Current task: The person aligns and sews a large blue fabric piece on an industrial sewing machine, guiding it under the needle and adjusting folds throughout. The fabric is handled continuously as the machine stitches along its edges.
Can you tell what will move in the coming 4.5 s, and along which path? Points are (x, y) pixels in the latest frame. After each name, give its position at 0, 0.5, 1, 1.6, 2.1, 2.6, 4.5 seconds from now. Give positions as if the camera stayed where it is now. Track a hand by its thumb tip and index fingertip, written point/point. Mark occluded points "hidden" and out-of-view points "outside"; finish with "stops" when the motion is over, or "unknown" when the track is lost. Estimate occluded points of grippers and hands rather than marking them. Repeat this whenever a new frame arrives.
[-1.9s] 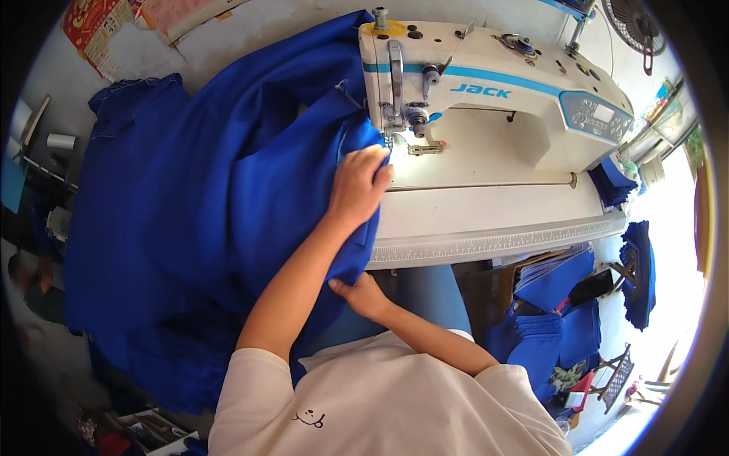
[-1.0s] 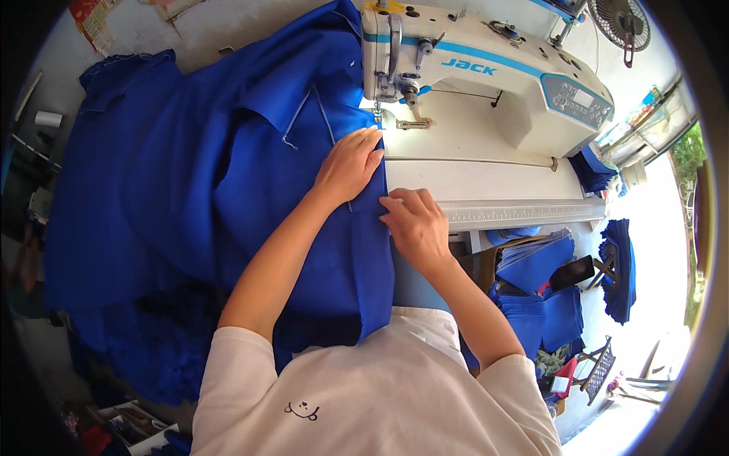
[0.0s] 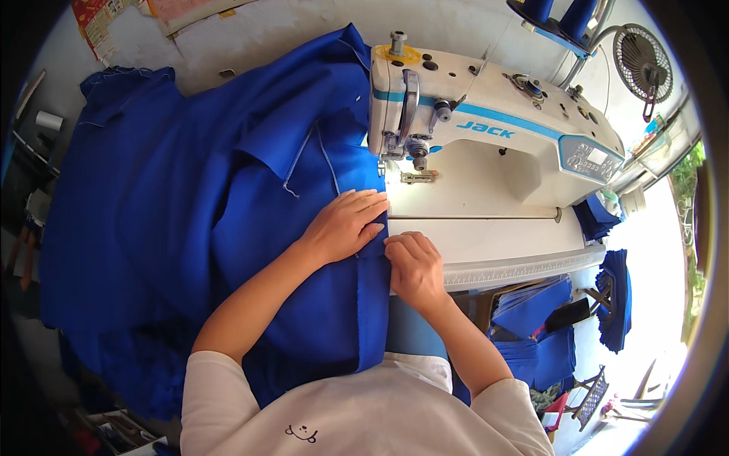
large blue fabric piece: (268, 199) (262, 194) (260, 191) (263, 201) (255, 192) (247, 219) (222, 247)
left hand: (376, 224)/(388, 202) (374, 212)/(387, 195) (376, 209)/(388, 189) (374, 235)/(381, 208) (364, 175)/(368, 165) (304, 358)/(300, 353) unknown
right hand: (398, 256)/(391, 252) (397, 237)/(392, 236) (393, 214)/(391, 216) (399, 211)/(389, 203) (398, 204)/(388, 189) (307, 351)/(300, 344) (376, 296)/(379, 291)

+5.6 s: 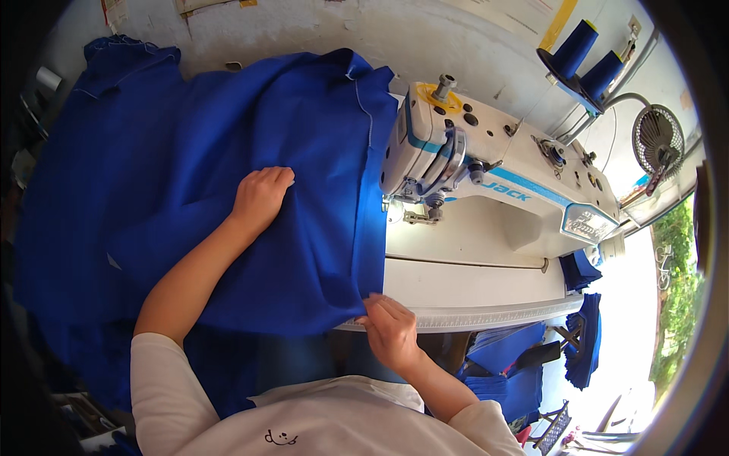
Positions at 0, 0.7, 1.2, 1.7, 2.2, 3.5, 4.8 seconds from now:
large blue fabric piece: (268, 222) (275, 171) (284, 229) (271, 229) (276, 196) (299, 143) (298, 135)
left hand: (289, 180)/(287, 178) (250, 81)/(249, 80) (321, 411)/(330, 412) (358, 345)/(371, 323) (365, 309)/(379, 288) (364, 226)/(366, 222) (361, 210)/(371, 210)
right hand: (356, 315)/(364, 307) (367, 226)/(373, 222) (349, 378)/(340, 371) (357, 375)/(349, 370) (370, 341)/(357, 334) (386, 225)/(386, 222) (387, 232)/(386, 221)

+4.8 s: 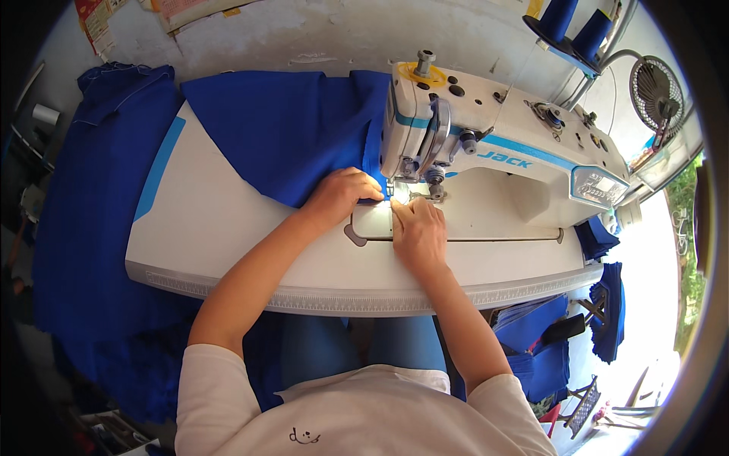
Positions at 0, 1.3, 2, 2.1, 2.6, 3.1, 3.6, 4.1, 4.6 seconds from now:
large blue fabric piece: (296, 131) (288, 152) (249, 247) (293, 268) (272, 280) (254, 266) (258, 271) (256, 273) (263, 267)
left hand: (368, 196)/(378, 196) (339, 251)/(339, 235) (319, 212)/(309, 185) (294, 208)/(277, 182) (210, 239)/(203, 222) unknown
right hand: (395, 216)/(393, 205) (272, 205)/(270, 185) (307, 426)/(308, 424) (318, 421)/(323, 422) (398, 320)/(405, 305) (371, 326)/(369, 314) (381, 332)/(378, 321) (395, 322)/(387, 312) (383, 328)/(377, 319)

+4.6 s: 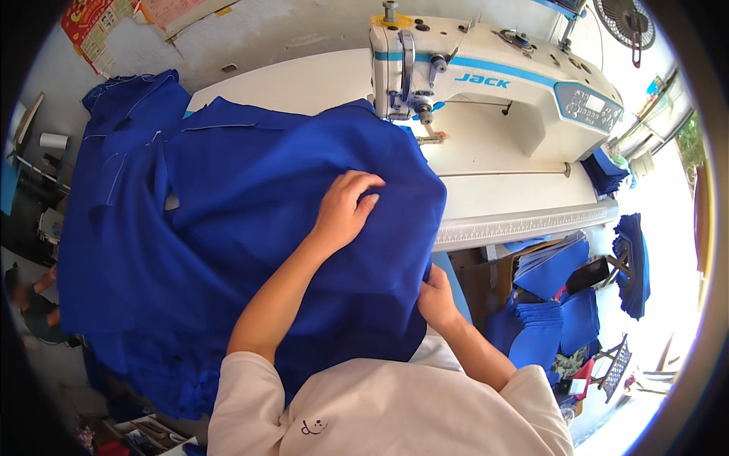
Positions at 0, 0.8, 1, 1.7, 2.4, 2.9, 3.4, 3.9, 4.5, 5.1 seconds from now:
large blue fabric piece: (279, 222) (272, 232) (274, 231) (270, 222) (277, 218) (277, 211) (293, 205) (286, 214) (290, 226) (292, 201)
metal swing-away hem guide: (429, 139) (429, 139) (429, 139) (429, 139) (418, 149) (423, 156) (433, 156) (419, 145) stops
left hand: (376, 199)/(378, 183) (382, 206)/(381, 185) (374, 206)/(371, 185) (368, 196)/(372, 177) (390, 166)/(395, 162) (394, 166)/(404, 158) (421, 199)/(422, 192) (406, 283)/(404, 267) (387, 358)/(389, 349) (296, 233)/(274, 199)
right hand: (401, 275)/(395, 266) (400, 277)/(397, 262) (430, 212)/(431, 199) (397, 162)/(398, 161) (399, 195)/(413, 198) (419, 185)/(424, 197) (430, 178)/(434, 177) (399, 204)/(401, 189) (423, 255)/(413, 217) (428, 237)/(408, 221)

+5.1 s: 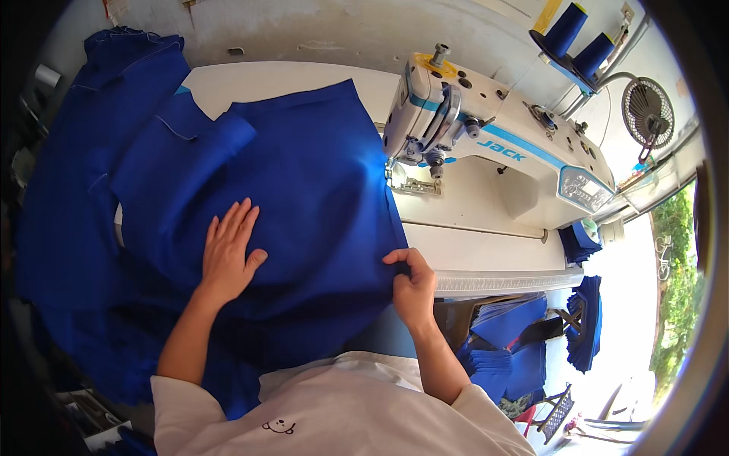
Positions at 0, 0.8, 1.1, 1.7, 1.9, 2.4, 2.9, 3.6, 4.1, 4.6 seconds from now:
large blue fabric piece: (273, 217) (284, 189) (278, 199) (271, 218) (269, 216) (268, 207) (273, 195) (273, 188) (268, 184) (262, 194)
left hand: (270, 250)/(253, 208) (272, 123)/(272, 102) (315, 146)/(316, 128) (298, 333)/(291, 310) (253, 283)/(224, 253) (249, 188)/(228, 157) (259, 123)/(241, 104) (202, 235)/(202, 229) (273, 119)/(270, 116) (183, 162)/(181, 153)
right hand: (404, 280)/(387, 261) (399, 276)/(384, 251) (400, 275)/(385, 247) (406, 307)/(390, 287) (405, 303)/(391, 284) (401, 286)/(390, 261) (397, 259)/(388, 235) (397, 258)/(387, 235) (389, 221)/(376, 210) (373, 269)/(380, 287)

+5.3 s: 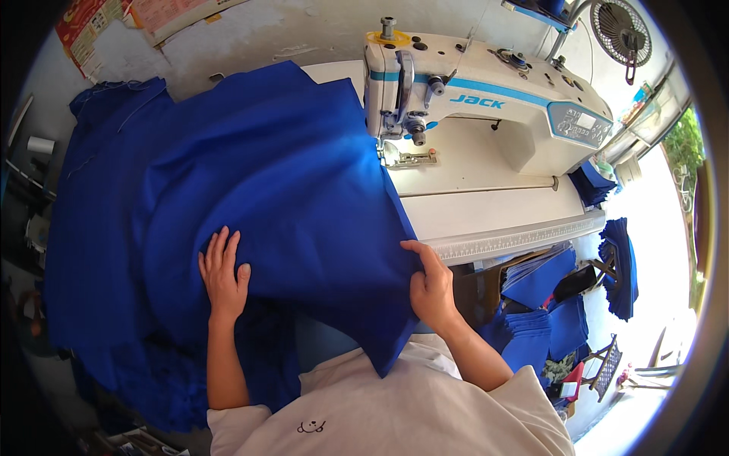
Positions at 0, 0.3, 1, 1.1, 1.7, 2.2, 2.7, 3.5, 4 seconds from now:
large blue fabric piece: (268, 199) (257, 196) (260, 187) (260, 189) (229, 164) (235, 165) (235, 169) (244, 164) (240, 158)
metal swing-away hem guide: (410, 161) (410, 161) (410, 161) (410, 161) (410, 161) (421, 160) (466, 149) stops
left hand: (248, 261)/(235, 234) (243, 223)/(235, 198) (257, 258)/(249, 236) (247, 257)/(238, 235) (249, 176)/(245, 159) (366, 190)/(370, 161) (381, 200)/(387, 187) (378, 194)/(390, 180) (367, 179)/(381, 170)
right hand: (422, 273)/(408, 239) (420, 259)/(402, 232) (403, 258)/(395, 235) (405, 252)/(394, 233) (388, 193)/(378, 177) (396, 168)/(397, 165) (401, 191)/(404, 185) (392, 189)/(396, 190) (385, 199)/(381, 182)

